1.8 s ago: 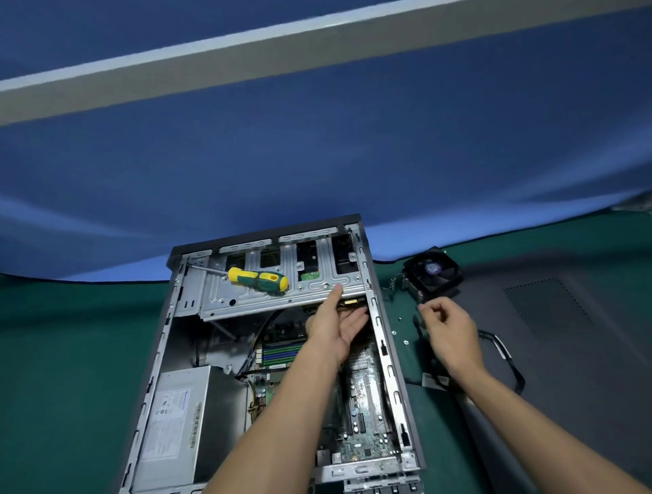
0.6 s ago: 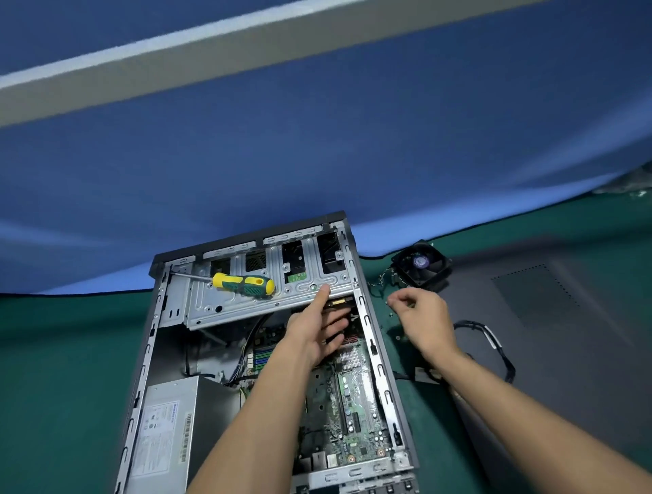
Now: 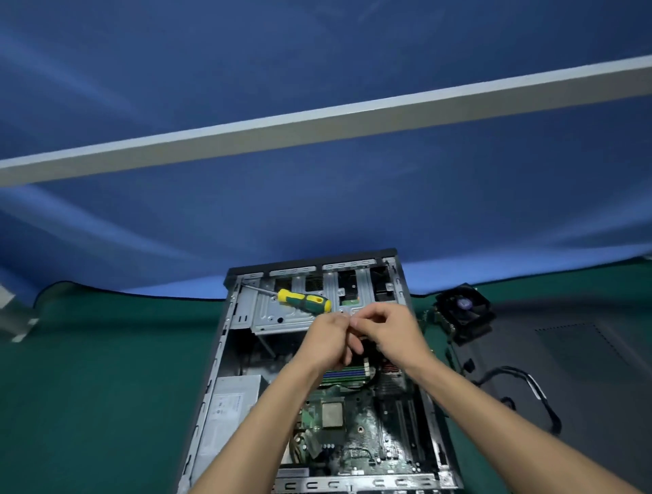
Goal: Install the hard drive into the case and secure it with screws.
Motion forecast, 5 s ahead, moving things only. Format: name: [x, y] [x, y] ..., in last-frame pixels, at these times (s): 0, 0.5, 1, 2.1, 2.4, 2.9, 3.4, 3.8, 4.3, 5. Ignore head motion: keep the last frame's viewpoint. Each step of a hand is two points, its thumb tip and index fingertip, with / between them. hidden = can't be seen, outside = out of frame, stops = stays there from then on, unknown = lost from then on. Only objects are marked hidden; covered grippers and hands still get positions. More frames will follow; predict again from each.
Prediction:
yellow and green screwdriver: [285, 296] [284, 296] [289, 306] [308, 304] [349, 299] [350, 290] [371, 284] [366, 291] [368, 290] [366, 301]
small silver screw: [350, 320] hidden hidden [237, 311] [279, 310] [295, 302] [305, 316] [302, 321] [304, 321] [308, 323]
left hand: [342, 314]/[360, 328] [270, 316]/[279, 322] [223, 322]/[235, 319] [238, 308]/[247, 303] [276, 306]/[287, 301] [302, 304]/[312, 306] [290, 310]/[307, 318] [286, 310]/[302, 331] [286, 311]/[301, 333] [299, 314]/[321, 318]
right hand: [347, 321]/[350, 323] [301, 305]/[312, 285] [318, 317]/[316, 307] [343, 304]/[342, 312] [382, 294]/[388, 300] [371, 265]/[388, 279] [397, 255]/[403, 269] [393, 263]/[398, 277] [395, 263]/[402, 278] [386, 271]/[400, 283]

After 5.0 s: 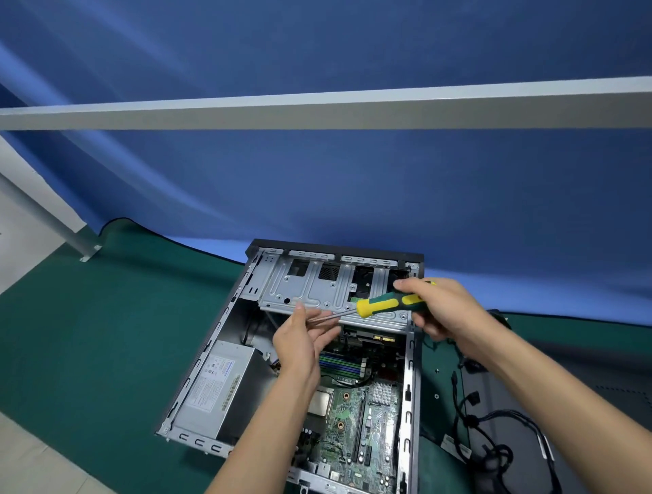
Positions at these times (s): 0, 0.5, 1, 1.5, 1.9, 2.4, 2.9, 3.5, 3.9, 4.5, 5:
yellow and green screwdriver: [365, 308] [369, 304] [364, 307] [362, 308] [362, 306] [353, 310] [351, 317] [353, 317] [365, 314] [380, 311] [383, 313]
small silver screw: [301, 314] [305, 316] [300, 318] [300, 324] [298, 320] [293, 322] [297, 328] [293, 326] [301, 321] [311, 320] [315, 320]
left hand: [299, 302]/[320, 311] [307, 309]/[323, 296] [303, 314]/[319, 298] [306, 307]/[320, 290] [302, 315]/[314, 296] [300, 317]/[312, 298] [301, 322]/[315, 304] [293, 320]/[298, 302] [302, 314]/[323, 298] [317, 315]/[329, 312] [319, 316]/[332, 316]
right hand: [394, 281]/[406, 298] [401, 281]/[409, 295] [396, 283]/[405, 296] [395, 280]/[403, 295] [398, 279]/[404, 294] [383, 290]/[396, 297] [377, 309]/[390, 299] [384, 290]/[399, 307] [401, 288]/[407, 306] [412, 291]/[417, 302] [416, 293]/[424, 308]

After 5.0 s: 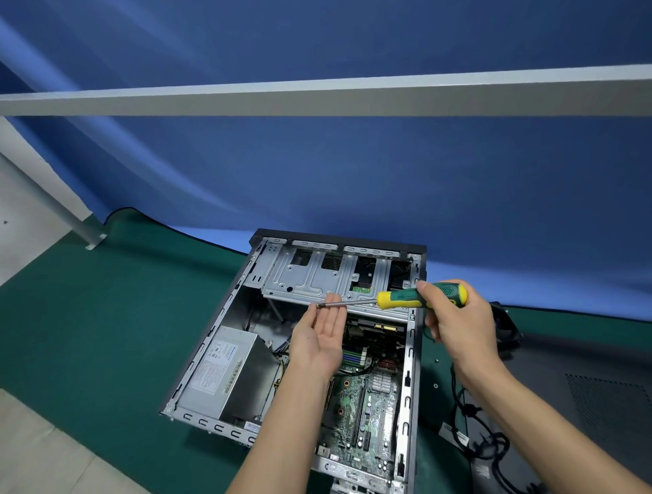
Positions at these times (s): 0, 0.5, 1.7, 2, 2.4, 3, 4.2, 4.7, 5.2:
yellow and green screwdriver: [385, 299] [384, 300] [399, 262] [397, 261] [397, 260] [395, 272] [356, 261] [342, 255] [346, 258]
small silver screw: [318, 306] [320, 306] [345, 275] [347, 274] [347, 273] [347, 289] [337, 290] stops
left hand: [322, 303]/[335, 303] [326, 303]/[340, 304] [367, 312]/[361, 314] [367, 310]/[360, 315] [367, 310]/[360, 313] [366, 312]/[354, 313] [364, 310]/[350, 312] [365, 309]/[360, 312] [365, 312]/[359, 315]
right hand: [418, 280]/[426, 295] [418, 281]/[425, 295] [430, 239]/[438, 251] [427, 236]/[436, 248] [425, 237]/[435, 249] [422, 246]/[431, 257] [356, 229]/[380, 233] [323, 222]/[346, 221] [334, 216]/[354, 219]

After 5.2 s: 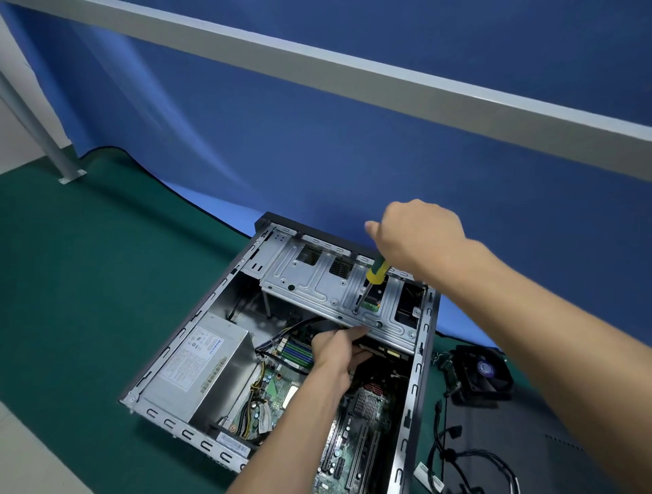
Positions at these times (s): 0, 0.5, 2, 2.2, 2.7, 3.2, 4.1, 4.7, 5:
yellow and green screwdriver: [376, 275] [372, 277] [377, 276] [379, 279] [379, 281] [381, 279] [386, 285] stops
right hand: [373, 225]/[395, 235] [363, 237]/[379, 229] [373, 238]/[388, 241] [378, 243]/[391, 247] [377, 238]/[398, 248] [368, 233]/[394, 229] [388, 251]/[403, 249] [393, 239]/[411, 244] [382, 243]/[401, 242]

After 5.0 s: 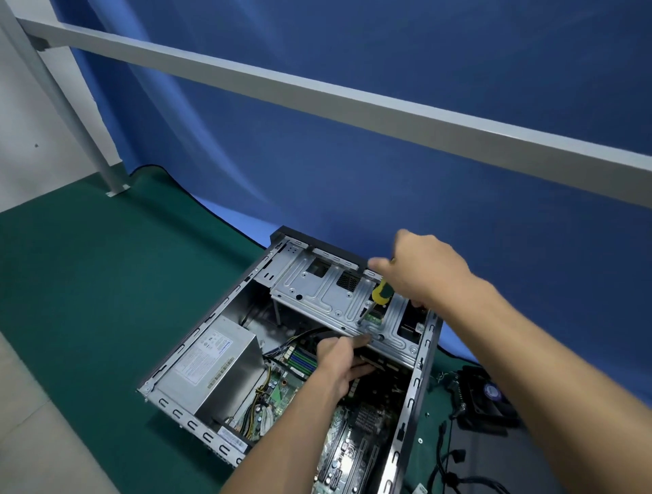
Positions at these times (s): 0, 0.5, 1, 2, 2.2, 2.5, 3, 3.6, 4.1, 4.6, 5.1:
yellow and green screwdriver: [381, 294] [379, 292] [377, 291] [420, 320] [455, 352] [457, 394] [445, 432] [440, 430] [439, 430] [452, 427] [485, 362]
left hand: [374, 340]/[369, 342] [374, 338]/[368, 341] [374, 340]/[369, 341] [372, 337]/[369, 350] [370, 334]/[366, 348] [374, 338]/[363, 351] [369, 334]/[356, 345] [369, 335]/[359, 346] [370, 335]/[362, 346] [369, 333]/[361, 346] [387, 340]/[393, 362]
right hand: [380, 257]/[398, 256] [378, 258]/[392, 258] [384, 262]/[388, 257] [415, 331]/[442, 342] [429, 352]/[445, 378] [433, 393]/[430, 400] [427, 436]/[437, 451] [428, 437]/[434, 446] [423, 435]/[431, 447] [432, 428]/[437, 443] [454, 361]/[458, 376]

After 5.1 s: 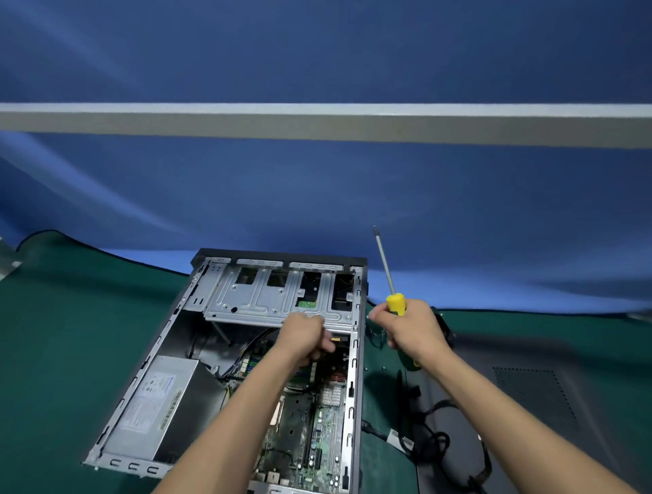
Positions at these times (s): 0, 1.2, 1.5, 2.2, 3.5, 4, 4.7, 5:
yellow and green screwdriver: [396, 304] [345, 314] [345, 315] [329, 292] [365, 281] [359, 279] [346, 279] [344, 281]
small silver screw: hidden [268, 296] [274, 298] [276, 311] [334, 318] stops
left hand: [321, 317]/[330, 334] [273, 290]/[286, 285] [273, 292]/[289, 290] [278, 307]/[300, 302] [335, 326]/[326, 331] stops
right hand: [375, 313]/[379, 324] [332, 319]/[339, 310] [333, 322]/[343, 321] [347, 270]/[358, 273] [368, 250]/[377, 248] [360, 249]/[368, 245] [335, 248]/[350, 250] [334, 243]/[358, 252]

